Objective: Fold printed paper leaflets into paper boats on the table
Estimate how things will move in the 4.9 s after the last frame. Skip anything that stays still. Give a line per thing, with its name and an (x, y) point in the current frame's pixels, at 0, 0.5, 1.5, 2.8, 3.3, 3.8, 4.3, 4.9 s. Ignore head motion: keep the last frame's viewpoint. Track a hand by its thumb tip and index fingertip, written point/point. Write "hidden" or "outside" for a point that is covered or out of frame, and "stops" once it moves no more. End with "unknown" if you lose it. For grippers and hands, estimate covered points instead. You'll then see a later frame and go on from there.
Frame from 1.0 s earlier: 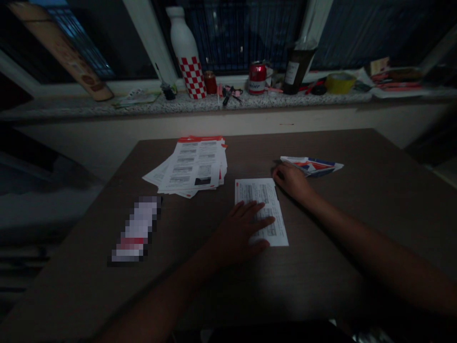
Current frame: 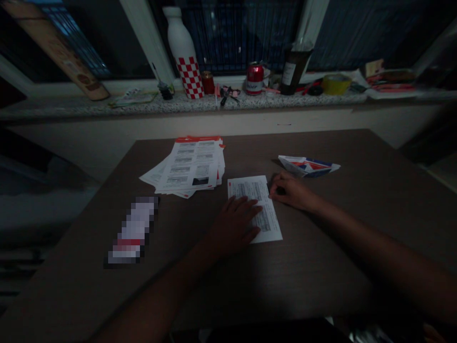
right hand: (272, 196)/(272, 195) (275, 211)/(275, 209) (282, 238)/(283, 237) (267, 173)/(268, 175) (274, 221)/(264, 204) (279, 244)/(265, 206) (279, 243)/(265, 209) (282, 231)/(274, 230)

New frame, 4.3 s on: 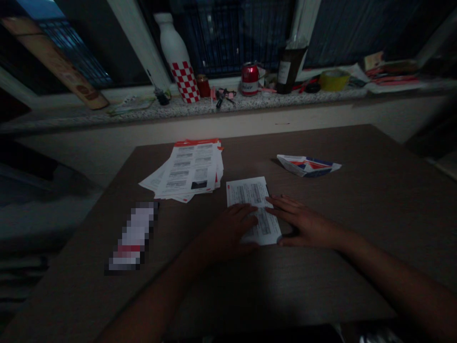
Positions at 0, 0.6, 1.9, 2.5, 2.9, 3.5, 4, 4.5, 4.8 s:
left hand: (255, 247)/(259, 225) (256, 254)/(261, 226) (244, 203)/(244, 197) (244, 207)/(248, 198) (248, 212)/(251, 203) (242, 205)/(245, 197) (241, 206)/(240, 199) stops
right hand: (281, 245)/(265, 211) (282, 233)/(275, 232) (276, 211)/(283, 218) (277, 212)/(267, 207) (272, 203)/(272, 204) (272, 199)/(271, 193) stops

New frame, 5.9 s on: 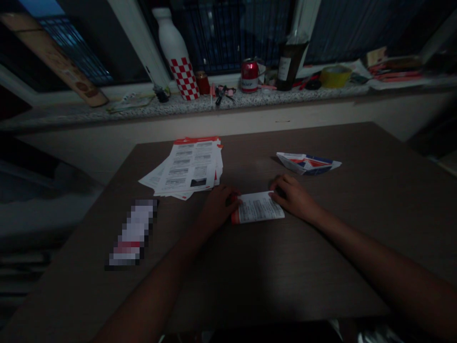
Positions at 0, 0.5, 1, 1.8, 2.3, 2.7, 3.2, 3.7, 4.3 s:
left hand: (239, 201)/(239, 196) (239, 200)/(239, 196) (242, 202)/(247, 203) (257, 217)/(259, 203) (257, 216)/(260, 203) (257, 216)/(260, 202) (257, 216)/(260, 201) (257, 217)/(258, 200) (257, 219)/(256, 198)
right hand: (272, 194)/(271, 190) (272, 195)/(270, 192) (270, 196)/(272, 196) (271, 194)/(272, 191) (271, 194)/(273, 191) (272, 193)/(272, 191) (264, 220)/(255, 197) (264, 218)/(256, 196) (262, 222)/(257, 195)

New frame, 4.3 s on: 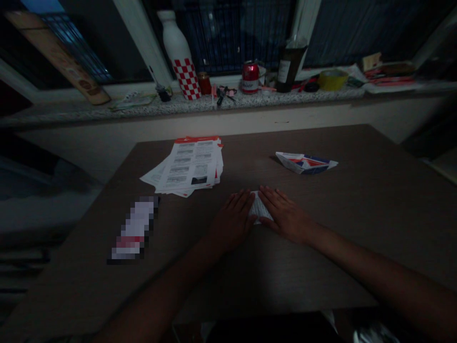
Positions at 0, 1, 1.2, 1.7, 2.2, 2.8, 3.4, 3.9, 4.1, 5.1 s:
printed white leaflet with red trim: (258, 208) (256, 208) (255, 210) (256, 210) (256, 208) (257, 207) (257, 208) (257, 208) (256, 208) (256, 195)
left hand: (256, 216)/(255, 196) (255, 218)/(262, 202) (256, 219)/(263, 203) (257, 219)/(262, 203) (258, 219)/(263, 202) (258, 218)/(263, 201) (259, 218)/(252, 193) (258, 219)/(253, 194) (258, 218)/(252, 192) (246, 215)/(246, 199)
right hand: (260, 219)/(256, 193) (268, 206)/(257, 196) (269, 203)/(264, 196) (268, 188)/(267, 190) (267, 186)/(268, 187) (274, 219)/(275, 216) (269, 209)/(262, 192) (263, 211)/(257, 189) (263, 211)/(257, 189) (268, 212)/(259, 197)

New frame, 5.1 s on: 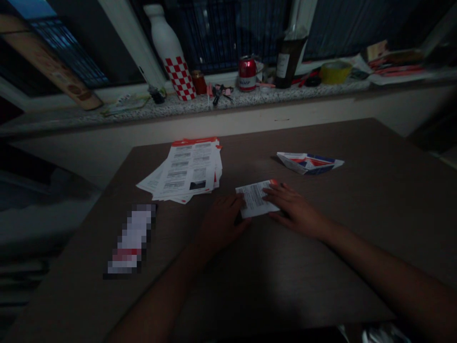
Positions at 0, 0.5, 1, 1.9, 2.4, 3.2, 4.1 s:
left hand: (248, 220)/(247, 203) (245, 209)/(248, 207) (236, 198)/(237, 202) (242, 214)/(252, 204) (247, 212)/(253, 204) (263, 234)/(266, 223) (263, 233)/(266, 224)
right hand: (271, 216)/(262, 201) (273, 209)/(270, 201) (270, 224)/(260, 208) (276, 221)/(266, 207) (280, 216)/(270, 211) (274, 192)/(273, 194) (264, 190)/(266, 189)

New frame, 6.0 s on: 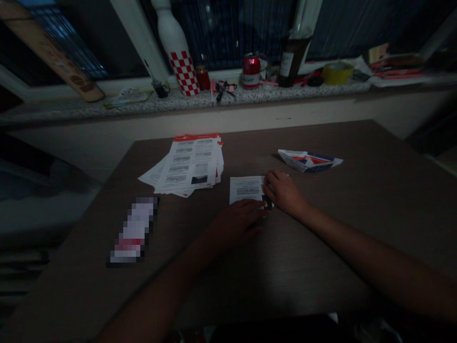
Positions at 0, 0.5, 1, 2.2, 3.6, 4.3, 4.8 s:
left hand: (261, 229)/(270, 215) (261, 229)/(270, 214) (261, 231)/(270, 217) (261, 231)/(269, 212) (262, 219)/(269, 208) (261, 221)/(269, 208) (260, 224)/(269, 212)
right hand: (264, 185)/(264, 185) (270, 210)/(261, 196) (271, 208)/(261, 195) (271, 207)/(261, 192) (273, 211)/(274, 211) (275, 206)/(262, 193) (275, 206)/(262, 192)

